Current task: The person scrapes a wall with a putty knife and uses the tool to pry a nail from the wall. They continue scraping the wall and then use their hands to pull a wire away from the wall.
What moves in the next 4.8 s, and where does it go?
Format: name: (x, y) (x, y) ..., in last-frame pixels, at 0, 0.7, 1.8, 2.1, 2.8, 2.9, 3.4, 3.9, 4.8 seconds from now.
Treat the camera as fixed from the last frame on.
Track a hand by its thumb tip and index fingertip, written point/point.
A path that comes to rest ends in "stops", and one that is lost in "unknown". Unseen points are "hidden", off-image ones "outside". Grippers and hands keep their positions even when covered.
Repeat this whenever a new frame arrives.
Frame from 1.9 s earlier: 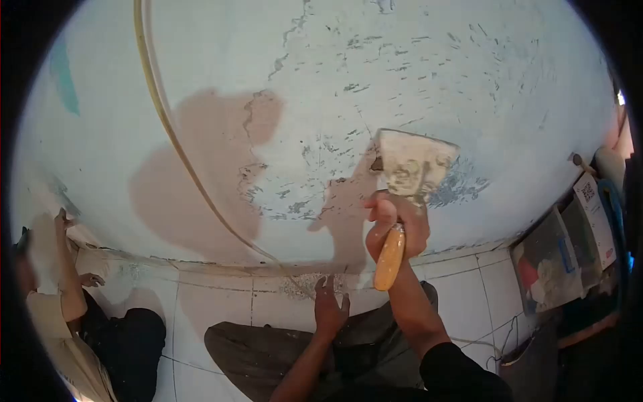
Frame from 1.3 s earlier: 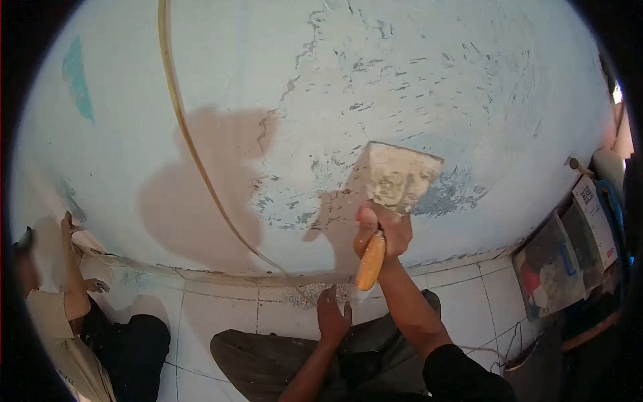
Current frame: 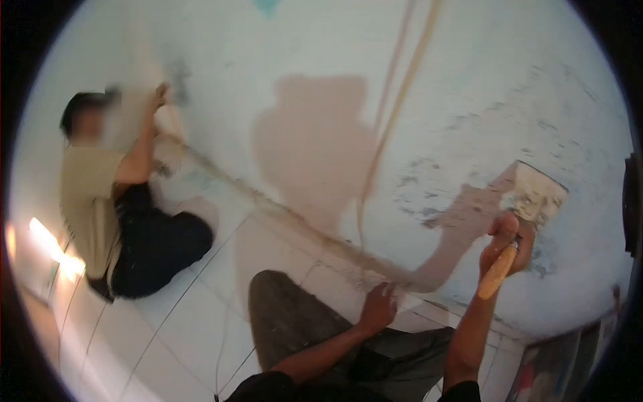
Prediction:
putty knife with orange handle: (524, 221) (417, 313) (418, 320) (405, 313) (396, 310) (396, 311) (388, 310) (390, 316) (408, 313)
left hand: (394, 303)/(392, 282) (391, 290)/(400, 294) (403, 306)/(402, 312) (400, 303)/(401, 304) (387, 298)/(384, 294) (388, 297)/(384, 293) (386, 291)/(385, 287) (382, 289)/(387, 289) (377, 289)/(376, 283)
right hand: (513, 221)/(506, 225) (425, 308)/(412, 305) (430, 313)/(422, 308) (411, 312)/(409, 308) (400, 312)/(399, 310) (401, 313)/(398, 312) (386, 319)/(388, 313) (387, 341)/(393, 312) (406, 325)/(408, 316)

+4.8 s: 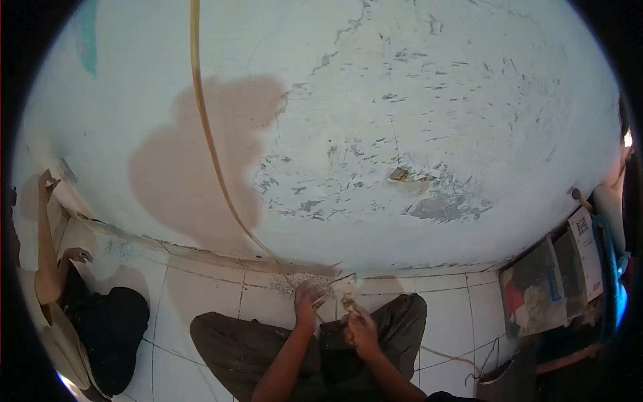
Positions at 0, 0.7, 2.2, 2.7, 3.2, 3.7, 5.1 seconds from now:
putty knife with orange handle: (349, 301) (412, 199) (324, 278) (322, 305) (331, 304) (563, 232) (326, 244)
left hand: (309, 290)/(307, 282) (305, 286)/(312, 284) (300, 289)/(311, 288) (304, 292)/(305, 291) (297, 289)/(289, 275) outside (317, 258)/(324, 240)
right hand: (352, 315)/(351, 303) (404, 223)/(409, 202) (327, 292)/(322, 284) (325, 306)/(322, 301) (334, 307)/(331, 297) (579, 217)/(560, 138) (327, 270)/(319, 252)

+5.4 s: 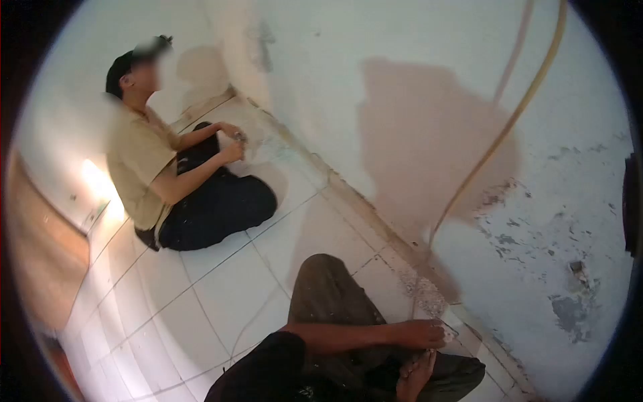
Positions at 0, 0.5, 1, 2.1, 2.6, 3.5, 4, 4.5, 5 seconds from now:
putty knife with orange handle: (434, 344) (431, 342) (439, 355) hidden hidden (517, 300) (530, 268) (528, 257) (529, 260)
left hand: (431, 344)/(443, 340) (423, 344)/(432, 341) (438, 301)/(443, 274) (540, 308)/(572, 141) unknown
right hand: (431, 350)/(431, 343) (429, 351)/(426, 348) (428, 361)/(439, 355) unknown

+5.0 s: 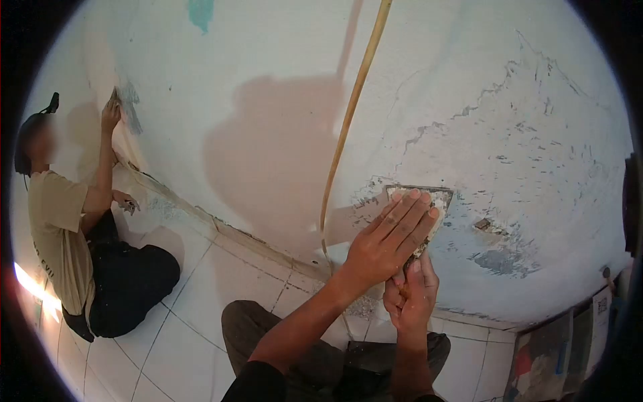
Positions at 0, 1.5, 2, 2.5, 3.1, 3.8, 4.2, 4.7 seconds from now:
putty knife with orange handle: (416, 241) (409, 235) (420, 225) (422, 231) (418, 230) (423, 224) stops
left hand: (416, 231)/(433, 207) (413, 229)/(433, 209) (425, 222)/(445, 200) (424, 222)/(447, 201) (422, 213)/(443, 194) (428, 210)/(448, 194) (426, 208)/(447, 190) (427, 203)/(450, 182)
right hand: (419, 257)/(407, 236) (405, 251)/(390, 236) (416, 247)/(400, 233) (421, 248)/(404, 230) (419, 240)/(399, 229) (422, 243)/(403, 228) (424, 241)/(405, 223) (425, 235)/(407, 217)

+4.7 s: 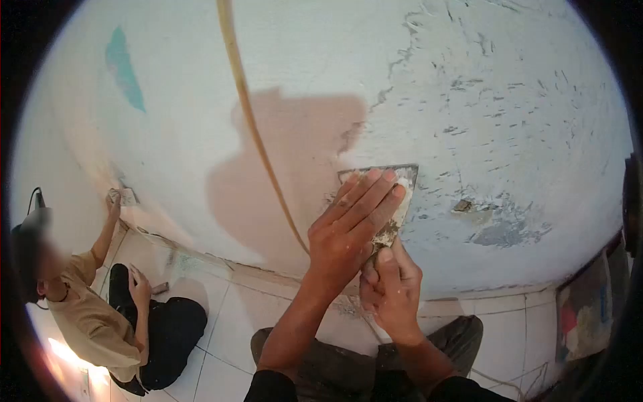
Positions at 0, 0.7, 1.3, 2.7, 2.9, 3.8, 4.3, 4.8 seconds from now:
putty knife with orange handle: (383, 227) (381, 226) (381, 208) (396, 212) (397, 217) (377, 204) (388, 302) (380, 328)
left hand: (382, 207)/(397, 181) (378, 210)/(394, 176) (382, 201)/(396, 165) (382, 190)/(400, 156) (381, 193)/(401, 158) (371, 188)/(391, 161) (359, 312)/(364, 306) (375, 334)/(373, 329)
right hand: (386, 243)/(369, 226) (387, 240)/(370, 223) (390, 233)/(374, 214) (401, 226)/(381, 220) (400, 224)/(379, 217) (385, 219)/(364, 208) (393, 317)/(386, 311) (380, 332)/(383, 328)

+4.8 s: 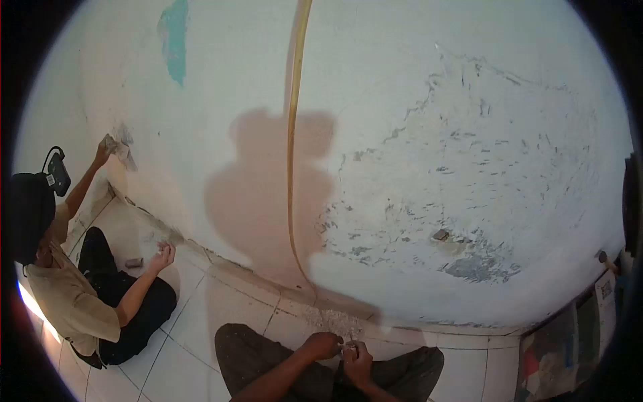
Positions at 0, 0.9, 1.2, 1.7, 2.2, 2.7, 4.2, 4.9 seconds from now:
putty knife with orange handle: (349, 343) (346, 341) (350, 337) (344, 331) (340, 330) stops
left hand: (342, 348)/(340, 344) (335, 344)/(334, 340) (334, 344)/(332, 341) (335, 344)/(332, 343) (333, 346)/(330, 344) (337, 342)/(333, 341) (338, 333)/(337, 331) (338, 332)/(336, 331)
right hand: (348, 345)/(351, 343) (345, 342)/(347, 345) (343, 343)/(344, 343) (339, 337)/(342, 344) (337, 337)/(343, 341) (340, 337)/(343, 340) (346, 336)/(347, 340) (345, 336)/(348, 340)

